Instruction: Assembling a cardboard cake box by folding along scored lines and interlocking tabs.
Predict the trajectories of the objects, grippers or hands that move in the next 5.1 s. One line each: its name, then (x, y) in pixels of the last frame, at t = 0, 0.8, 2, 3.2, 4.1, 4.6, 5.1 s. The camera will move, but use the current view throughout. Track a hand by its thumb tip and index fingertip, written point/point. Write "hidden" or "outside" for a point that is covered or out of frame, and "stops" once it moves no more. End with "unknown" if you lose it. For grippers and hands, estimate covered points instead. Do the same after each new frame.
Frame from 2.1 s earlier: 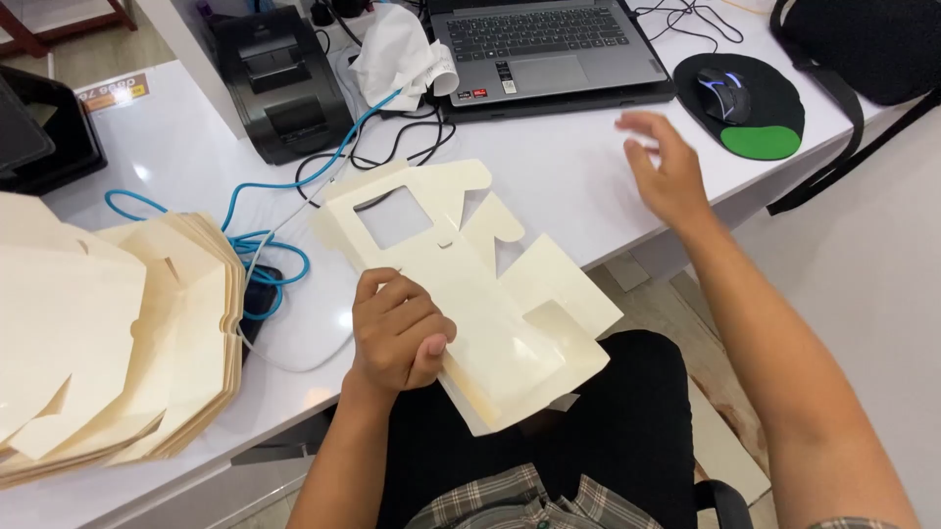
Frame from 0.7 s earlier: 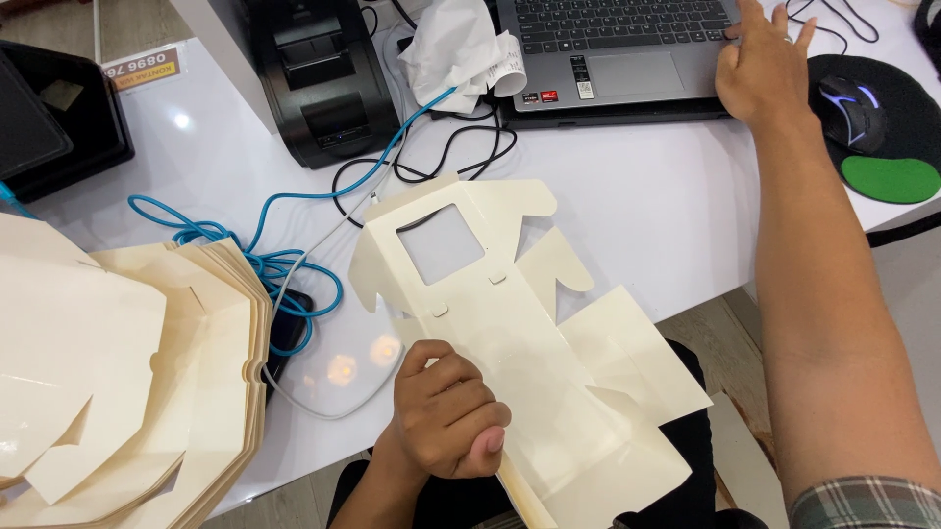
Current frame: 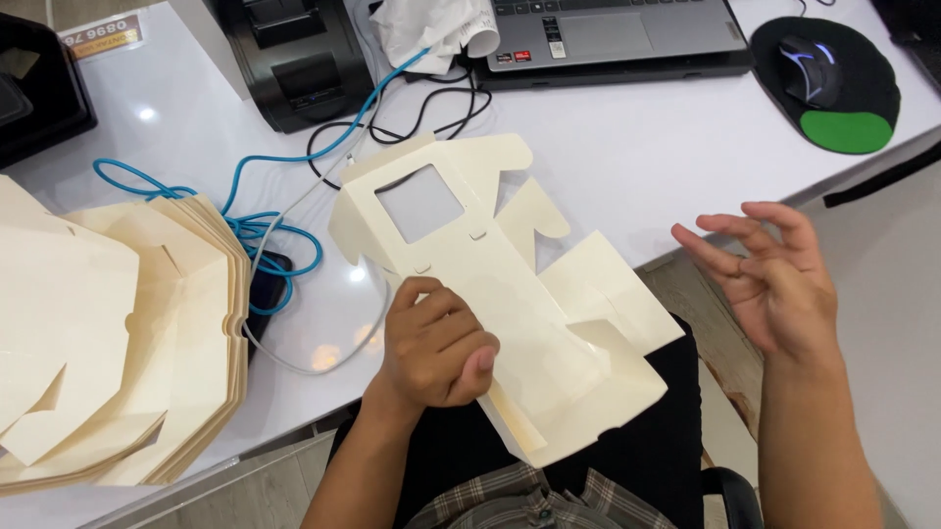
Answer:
cream cardboard cake box with window: (497, 301) (512, 317) (561, 378) (439, 413) (448, 416) (466, 398) (490, 378)
left hand: (481, 340)/(478, 355) (508, 429)/(496, 441) (591, 451)/(598, 439) (526, 407)/(550, 401) (611, 406)/(635, 435) (566, 364)/(573, 388) (561, 365)/(581, 376)
right hand: (739, 267)/(749, 216) (706, 363)/(690, 298) (759, 379)/(719, 352) (620, 455)/(612, 404) (662, 413)/(637, 396) (669, 451)/(660, 443) (750, 426)/(745, 422)

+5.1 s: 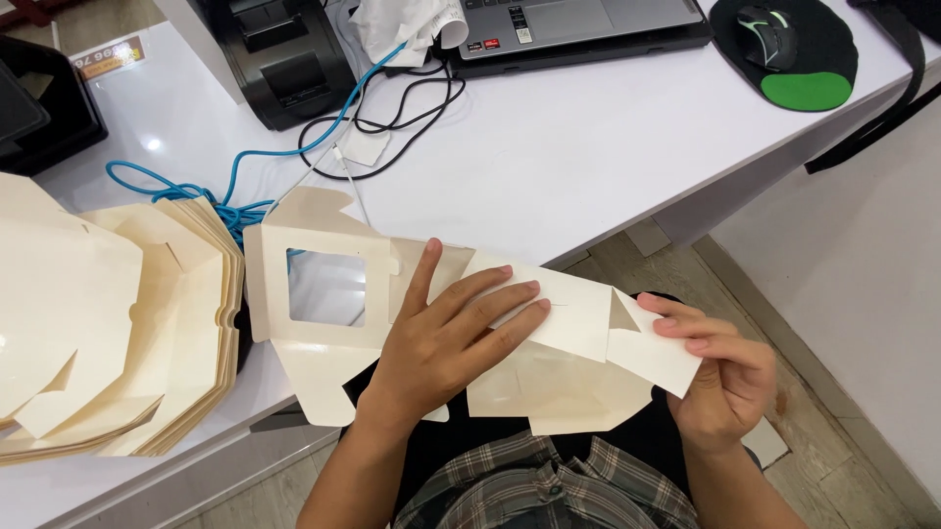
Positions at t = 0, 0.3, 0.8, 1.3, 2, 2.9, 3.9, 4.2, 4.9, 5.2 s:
cream cardboard cake box with window: (463, 323) (465, 321) (440, 329) (443, 335) (450, 337) (431, 358) (533, 253) (532, 222) (526, 221) (585, 218)
left hand: (521, 302)/(537, 308) (517, 303)/(539, 310) (518, 320)/(549, 317) (532, 322)/(557, 326) (524, 314)/(539, 331) (565, 358)/(567, 357) (488, 341)/(485, 310) (475, 331)/(386, 238) (518, 347)/(445, 233) (558, 343)/(506, 222)
right hand: (701, 351)/(696, 348) (702, 333)/(709, 328) (669, 340)/(663, 315) (644, 362)/(609, 338) (653, 392)/(614, 372) (579, 385)/(577, 349) (654, 294)/(619, 261) (636, 290)/(600, 241) (606, 334)/(600, 256) (678, 321)/(654, 264)

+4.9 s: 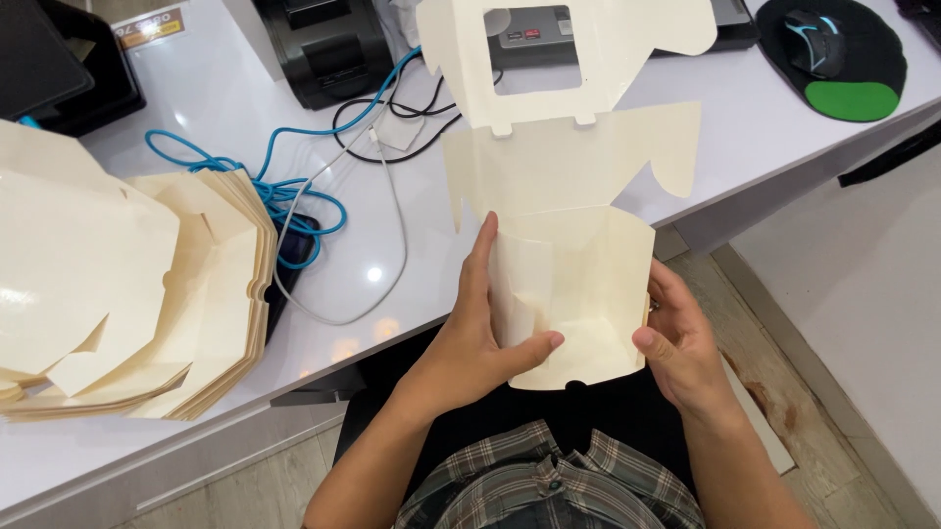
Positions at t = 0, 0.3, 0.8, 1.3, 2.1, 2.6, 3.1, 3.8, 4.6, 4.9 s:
cream cardboard cake box with window: (566, 213) (625, 213) (706, 223) (668, 225) (691, 357) (746, 397) (790, 415) (732, 353) (647, 328) (629, 332)
left hand: (555, 337)/(485, 219) (594, 337)/(546, 212) (652, 343)/(617, 218) (597, 362)/(582, 227) (568, 385)/(596, 338) (628, 416)/(673, 381) (692, 428)/(725, 404) (661, 382)/(665, 385) (606, 386)/(602, 447) (577, 404)/(585, 407)
right hand: (640, 332)/(634, 254) (714, 324)/(688, 266) (790, 337)/(765, 282) (707, 323)/(723, 262) (726, 334)/(706, 295) (678, 311)/(681, 290) (713, 331)/(724, 310) (685, 362)/(711, 326) (630, 372)/(648, 318) (635, 375)/(640, 311)

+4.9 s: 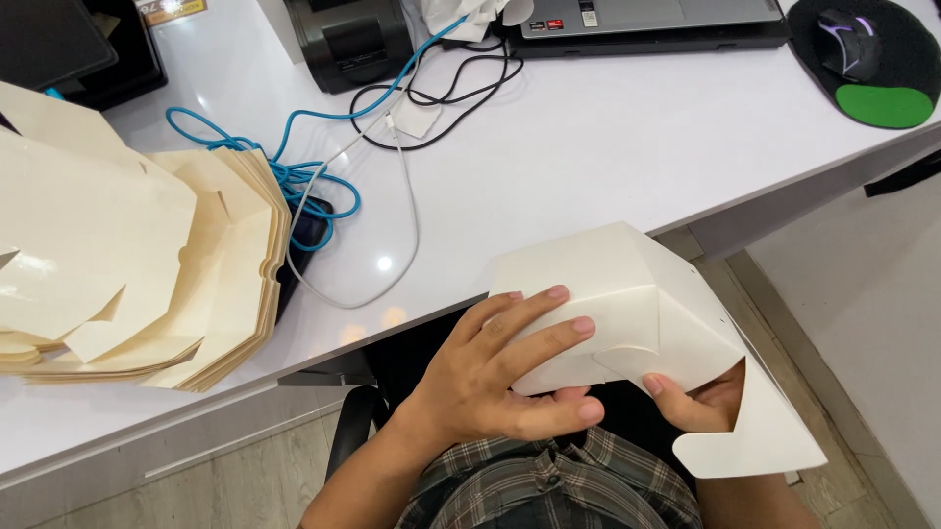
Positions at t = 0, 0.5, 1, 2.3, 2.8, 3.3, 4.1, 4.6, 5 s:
cream cardboard cake box with window: (647, 331) (694, 349) (782, 397) (682, 330) (639, 336) (680, 405) (775, 325) (756, 379) (703, 337)
left hand: (592, 399)/(601, 402) (603, 352)/(610, 308) (696, 381)/(705, 329) (649, 371)/(634, 344) (575, 351)/(565, 342) (620, 447)/(627, 326) (666, 293)/(636, 194) (638, 360)/(638, 229) (595, 340)/(593, 238)
right hand: (649, 375)/(658, 311) (665, 381)/(677, 313) (730, 431)/(753, 356) (615, 414)/(664, 326) (615, 388)/(645, 313) (654, 336)/(674, 291) (879, 425)/(922, 415) (822, 367)/(850, 336) (727, 339)/(724, 288)

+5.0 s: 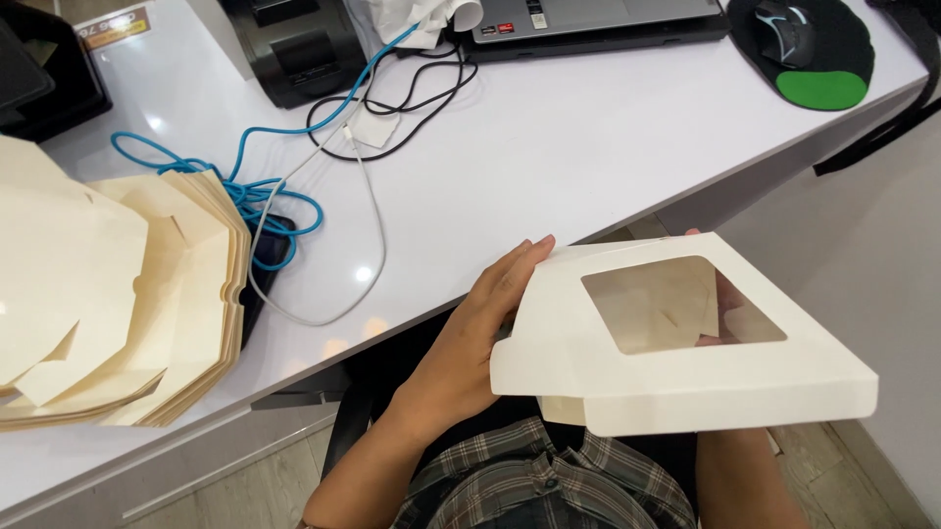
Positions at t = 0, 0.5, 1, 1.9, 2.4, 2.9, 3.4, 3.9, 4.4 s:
cream cardboard cake box with window: (662, 331) (549, 344) (595, 373) (631, 369) (603, 347) (562, 332) (670, 259) (725, 272) (660, 262)
left hand: (559, 344)/(550, 244) (477, 328)/(517, 308) (516, 317)/(572, 321) (588, 330)/(594, 347) (563, 317)/(577, 312) (509, 316)/(512, 266) (554, 375)/(567, 355) (668, 455)/(660, 404) (608, 361)/(621, 352)
right hand: (687, 330)/(680, 280) (626, 331)/(582, 283) (713, 397)/(599, 342) (673, 359)/(598, 334) (643, 355)/(602, 295) (609, 337)/(583, 281) (717, 278)/(665, 235) (791, 291)/(716, 245) (710, 330)/(665, 265)

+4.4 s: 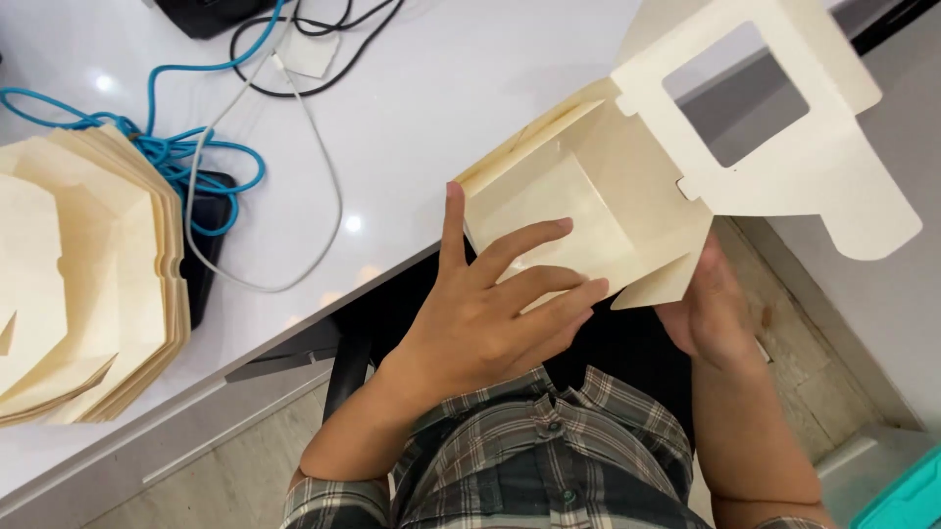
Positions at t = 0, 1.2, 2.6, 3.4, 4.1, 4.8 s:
cream cardboard cake box with window: (647, 176) (507, 178) (700, 183) (727, 194) (534, 157) (507, 169)
left hand: (589, 296)/(602, 287) (438, 308)/(416, 312) (573, 277)/(564, 269) (608, 278)/(598, 270) (462, 287)/(458, 282) (454, 295)/(442, 294)
right hand: (704, 251)/(654, 180) (519, 269)/(533, 242) (645, 278)/(669, 266) (668, 287)/(697, 269) (544, 249)/(550, 232) (521, 259)/(525, 241)

